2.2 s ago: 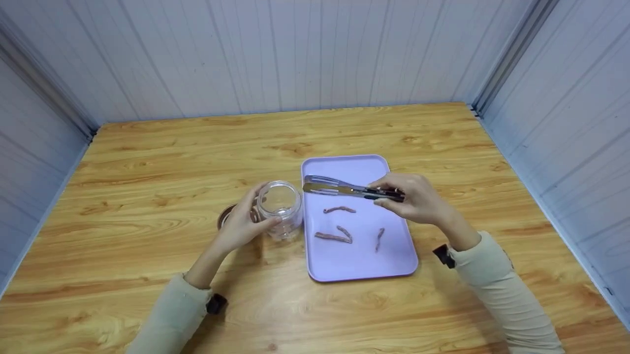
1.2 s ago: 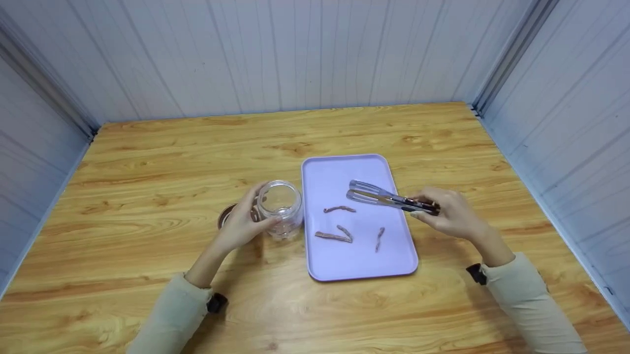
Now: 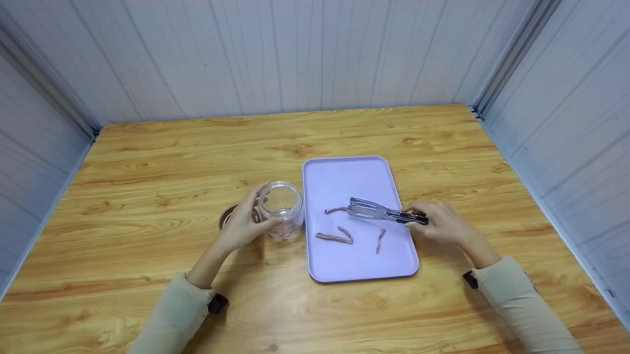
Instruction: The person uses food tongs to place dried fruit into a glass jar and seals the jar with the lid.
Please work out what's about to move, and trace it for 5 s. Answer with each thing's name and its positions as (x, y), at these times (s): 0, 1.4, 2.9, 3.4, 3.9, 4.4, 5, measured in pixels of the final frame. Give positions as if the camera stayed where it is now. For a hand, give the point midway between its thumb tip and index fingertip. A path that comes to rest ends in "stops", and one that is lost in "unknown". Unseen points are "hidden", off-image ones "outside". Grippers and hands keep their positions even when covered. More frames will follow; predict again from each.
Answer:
metal food tongs: (387, 213) (387, 213) (391, 183) (368, 186) (350, 196) (366, 193) (402, 208)
thin arched dried fruit strip: (340, 208) (340, 206) (334, 173) (310, 180) (299, 198) hidden hidden
right hand: (401, 218) (401, 219) (407, 193) (384, 195) (366, 200) (383, 200) (417, 214)

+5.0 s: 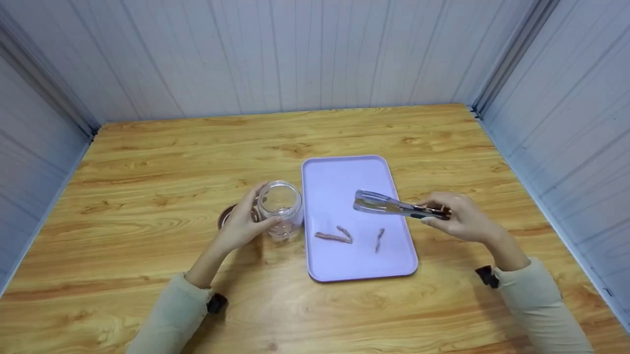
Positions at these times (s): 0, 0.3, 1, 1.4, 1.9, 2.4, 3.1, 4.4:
metal food tongs: (401, 207) (414, 218) (424, 227) (422, 230) (422, 232) (421, 228) (417, 206) (374, 182)
twisted dried fruit strip: (379, 240) (379, 240) (379, 240) (378, 241) (374, 236) (371, 230) (366, 206) (319, 184)
right hand: (416, 213) (429, 222) (439, 230) (438, 232) (437, 234) (435, 232) (431, 212) (388, 186)

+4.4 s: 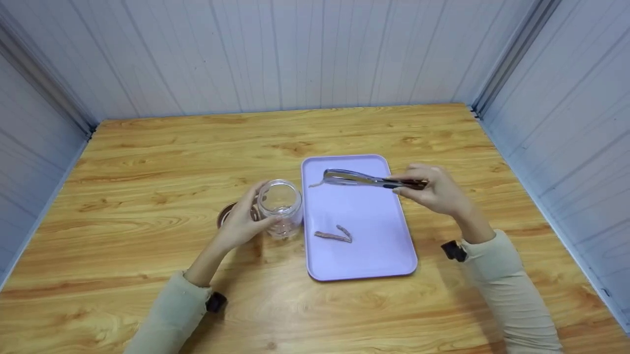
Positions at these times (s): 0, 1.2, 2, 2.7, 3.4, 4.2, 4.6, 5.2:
metal food tongs: (374, 181) (342, 194) (376, 195) (389, 218) (388, 232) (387, 233) (389, 231) (400, 211)
short curved dried fruit strip: (345, 230) (345, 230) (345, 230) (345, 230) (345, 230) (343, 231) (346, 230) (352, 208)
right hand: (389, 185) (356, 196) (387, 201) (402, 223) (401, 236) (401, 238) (404, 236) (415, 219)

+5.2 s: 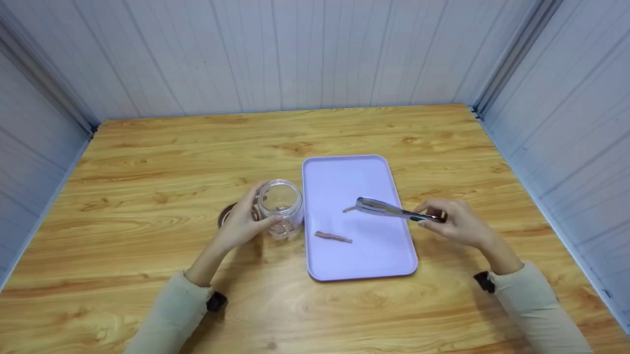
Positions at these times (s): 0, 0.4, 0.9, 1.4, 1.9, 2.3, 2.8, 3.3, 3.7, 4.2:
metal food tongs: (400, 211) (397, 203) (385, 191) (366, 184) (343, 187) (334, 195) (355, 189) (384, 196) (391, 217) (388, 238)
short curved dried fruit strip: (351, 207) (349, 200) (335, 190) (314, 184) (292, 190) hidden hidden hidden hidden hidden
right hand: (415, 219) (413, 209) (401, 198) (382, 190) (360, 192) (349, 198) (370, 195) (400, 204) (404, 223) (401, 240)

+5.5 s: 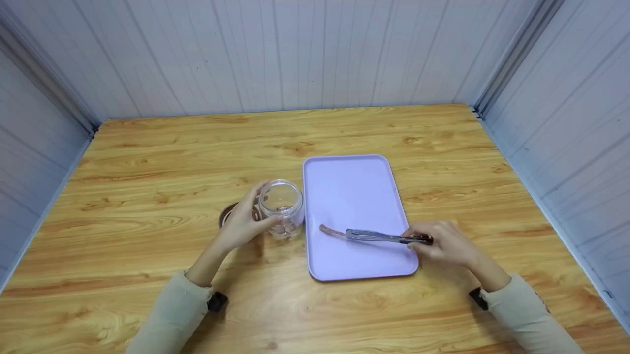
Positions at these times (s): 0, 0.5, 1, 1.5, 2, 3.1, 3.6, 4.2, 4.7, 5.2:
metal food tongs: (389, 238) (392, 232) (398, 216) (392, 201) (378, 193) (349, 192) (359, 187) (381, 183) (403, 185) (421, 177)
long thick dried fruit strip: (336, 233) (338, 224) (340, 207) (331, 191) (316, 187) (295, 197) hidden hidden hidden hidden
right hand: (403, 242) (408, 237) (413, 224) (409, 209) (394, 200) (365, 197) (374, 193) (394, 191) (412, 194) (429, 186)

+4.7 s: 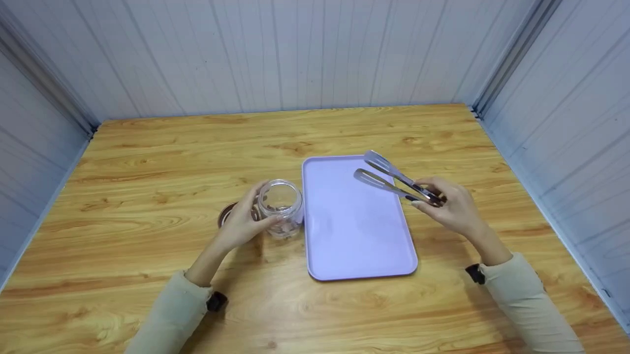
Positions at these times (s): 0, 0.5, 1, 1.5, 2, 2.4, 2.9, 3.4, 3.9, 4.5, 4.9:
metal food tongs: (403, 185) (420, 177) (433, 177) (439, 185) (441, 191) (441, 197) (441, 209) stops
right hand: (411, 193) (428, 186) (440, 186) (445, 192) (445, 196) (443, 200) (438, 205) (437, 206) (438, 204) (444, 183) (421, 178)

